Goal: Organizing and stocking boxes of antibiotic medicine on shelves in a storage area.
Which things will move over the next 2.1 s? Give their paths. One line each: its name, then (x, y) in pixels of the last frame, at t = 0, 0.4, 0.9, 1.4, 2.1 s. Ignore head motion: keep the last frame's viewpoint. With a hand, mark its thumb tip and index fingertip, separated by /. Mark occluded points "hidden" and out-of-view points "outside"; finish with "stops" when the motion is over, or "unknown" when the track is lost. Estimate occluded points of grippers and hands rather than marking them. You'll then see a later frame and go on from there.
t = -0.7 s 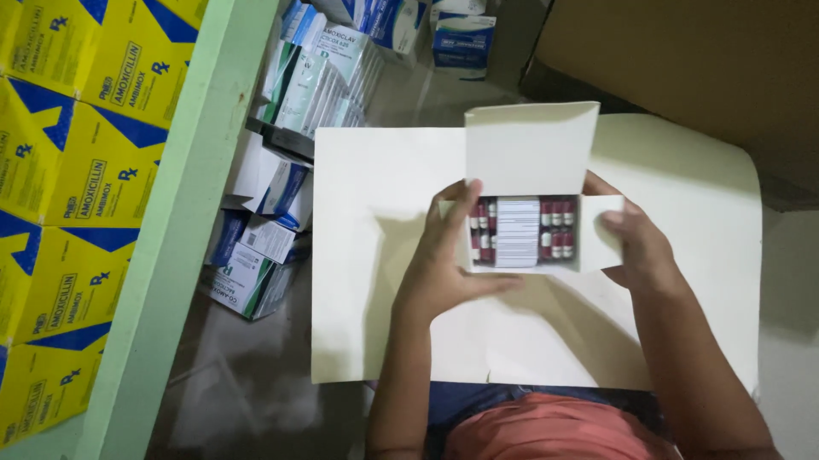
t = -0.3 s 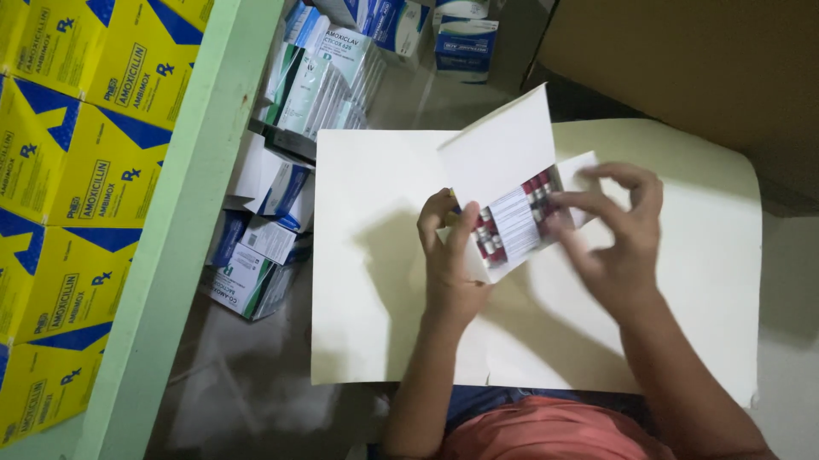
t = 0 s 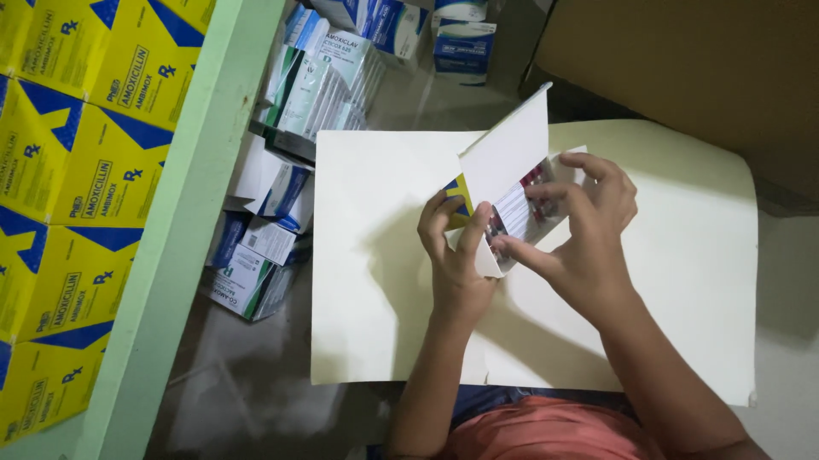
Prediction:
open yellow and blue capsule box: (505, 211) (506, 212) (508, 214) (529, 219) (534, 218)
folded white paper leaflet: (513, 212) (525, 219) (531, 288) (541, 332) (540, 328)
left hand: (508, 242)/(489, 207) (514, 251)/(467, 203) (515, 257)/(459, 206) (502, 287)/(480, 204) (503, 253)/(489, 203)
right hand: (495, 248)/(534, 195) (517, 262)/(550, 235) (536, 259)/(565, 237) (534, 282)/(632, 150) (542, 277)/(629, 158)

